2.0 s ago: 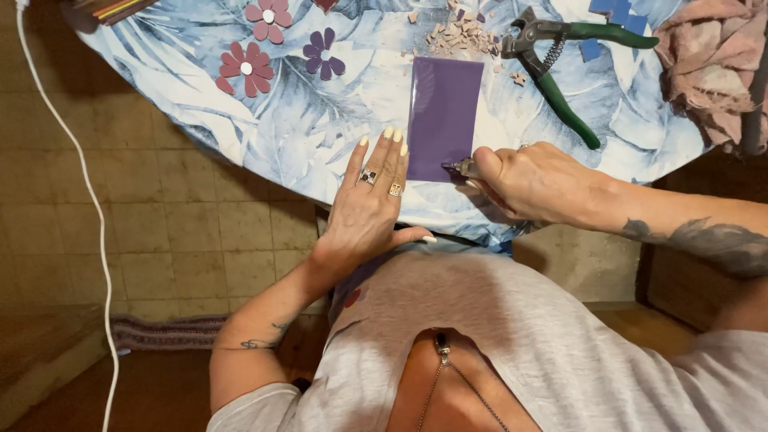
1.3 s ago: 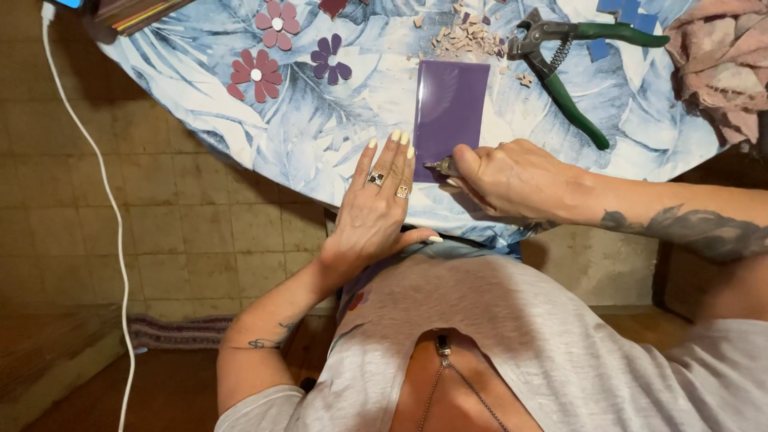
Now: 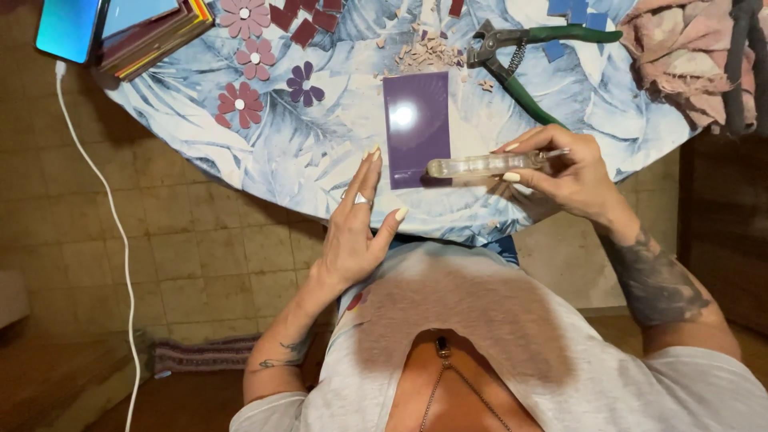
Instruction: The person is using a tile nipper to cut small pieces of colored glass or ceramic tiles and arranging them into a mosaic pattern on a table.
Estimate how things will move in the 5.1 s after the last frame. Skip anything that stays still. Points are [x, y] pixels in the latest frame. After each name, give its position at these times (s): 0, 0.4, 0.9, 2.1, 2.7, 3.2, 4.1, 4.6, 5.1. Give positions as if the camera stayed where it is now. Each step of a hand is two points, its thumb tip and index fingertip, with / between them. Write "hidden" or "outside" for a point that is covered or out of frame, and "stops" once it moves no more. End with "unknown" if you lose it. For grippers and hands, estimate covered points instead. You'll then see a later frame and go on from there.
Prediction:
large purple tile: [418, 128] [418, 128] [413, 121] [401, 38] outside outside outside outside outside
clear-handled glass cutter: [485, 166] [490, 165] [453, 166] [609, 126] stops
gray-handled tile pliers: [745, 62] [745, 62] [745, 62] outside [748, 25] [547, 55] [522, 49] [523, 54] [519, 59]
left hand: [403, 211]/[379, 156] [401, 210]/[385, 156] [396, 179]/[388, 141] [390, 99]/[359, 47] [385, 57]/outside [378, 46]/outside [399, 50]/outside [405, 55]/[377, 0] [404, 57]/[376, 0]
right hand: [506, 175]/[514, 152] [506, 170]/[512, 150] [480, 160]/[479, 149] [737, 47]/outside [736, 78]/[716, 70] [588, 82]/[594, 97] [557, 72]/[561, 80] [557, 75]/[558, 82] [549, 86]/[563, 85]

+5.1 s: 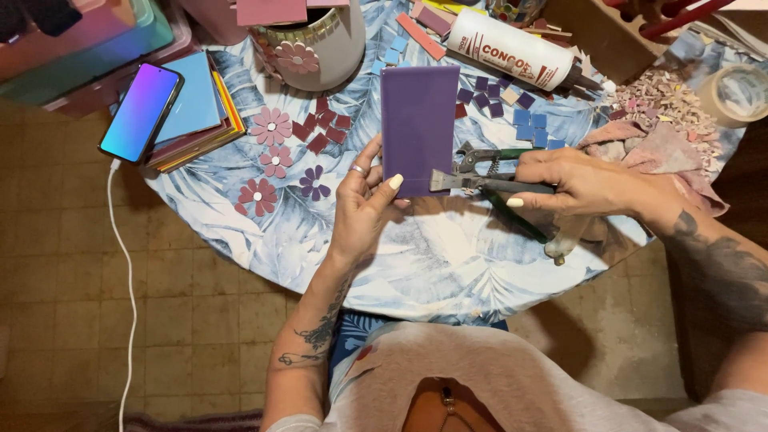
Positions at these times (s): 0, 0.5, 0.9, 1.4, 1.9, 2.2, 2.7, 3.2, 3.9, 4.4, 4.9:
large purple tile: [420, 131] [430, 141] [427, 148] [424, 149] [307, 52] [280, 6] [266, 8] outside outside outside outside
gray-handled tile pliers: [490, 184] [494, 190] [497, 191] [495, 193] [565, 220] [572, 223] [652, 147] [660, 161] stops
left hand: [398, 179]/[379, 135] [414, 188]/[422, 180] [418, 192]/[420, 189] [413, 193]/[415, 192] [317, 84]/[321, 66] [266, 6]/outside [258, 40]/[257, 37] [222, 22]/[223, 17] [252, 9]/[254, 10] [257, 4]/[261, 1] [259, 22]/outside
right hand: [515, 204]/[528, 202] [554, 203]/[549, 195] [551, 200]/[543, 195] [558, 209]/[497, 167] [590, 240]/[563, 213] [594, 245]/[567, 215] [644, 161]/[674, 140] outside outside unknown

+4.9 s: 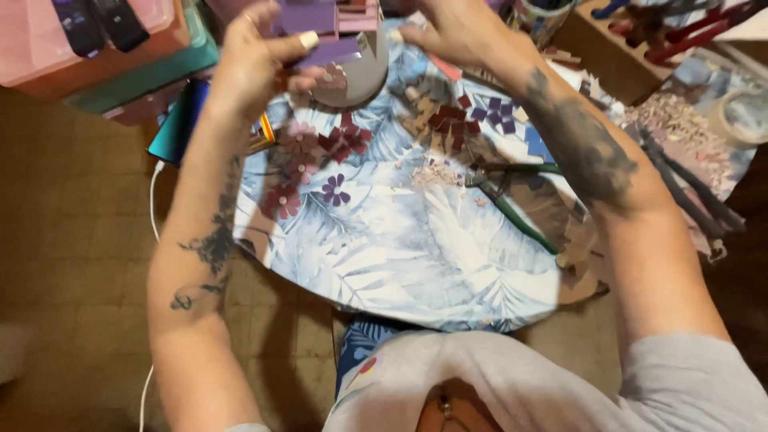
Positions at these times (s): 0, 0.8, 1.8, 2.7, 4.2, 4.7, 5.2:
green-handled tile nippers: [509, 190] [514, 182] [525, 194] [482, 211] [552, 234] [568, 234] [571, 165]
purple tile strip: [329, 53] [379, 93] [419, 232] [419, 229] [448, 59] stops
left hand: [312, 41]/[285, 7] [359, 104]/[363, 75] [419, 235]/[422, 225] [414, 233]/[421, 223] [426, 54]/[444, 46] [454, 118]/[470, 124] [438, 222]/[439, 212]
right hand: [397, 31]/[397, 10] [515, 221]/[535, 223] [521, 212]/[514, 182] [510, 223]/[494, 205] [537, 258]/[534, 257] [548, 257]/[535, 239] [541, 201]/[529, 184]

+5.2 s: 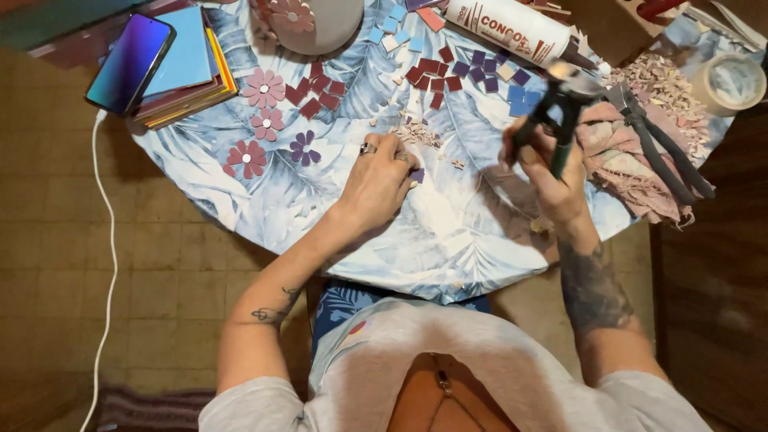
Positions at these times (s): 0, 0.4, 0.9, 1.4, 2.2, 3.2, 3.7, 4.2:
green-handled tile nippers: [551, 118] [471, 100] [465, 106] [457, 121] [447, 132] stops
small purple tile square: [416, 175] [417, 177] [409, 145] [399, 105] [398, 120] stops
left hand: [410, 180]/[412, 170] [408, 185]/[412, 173] [412, 157]/[416, 147] [390, 103]/[394, 89] [392, 118]/[393, 105] [395, 123]/[399, 110] [394, 126]/[397, 116] [392, 122]/[392, 114]
right hand: [516, 156]/[505, 138] [467, 118]/[462, 96] [474, 130]/[469, 102] [484, 144]/[475, 113] [474, 148]/[469, 120] [479, 145]/[469, 115] [474, 142]/[467, 123] [472, 146]/[465, 116]

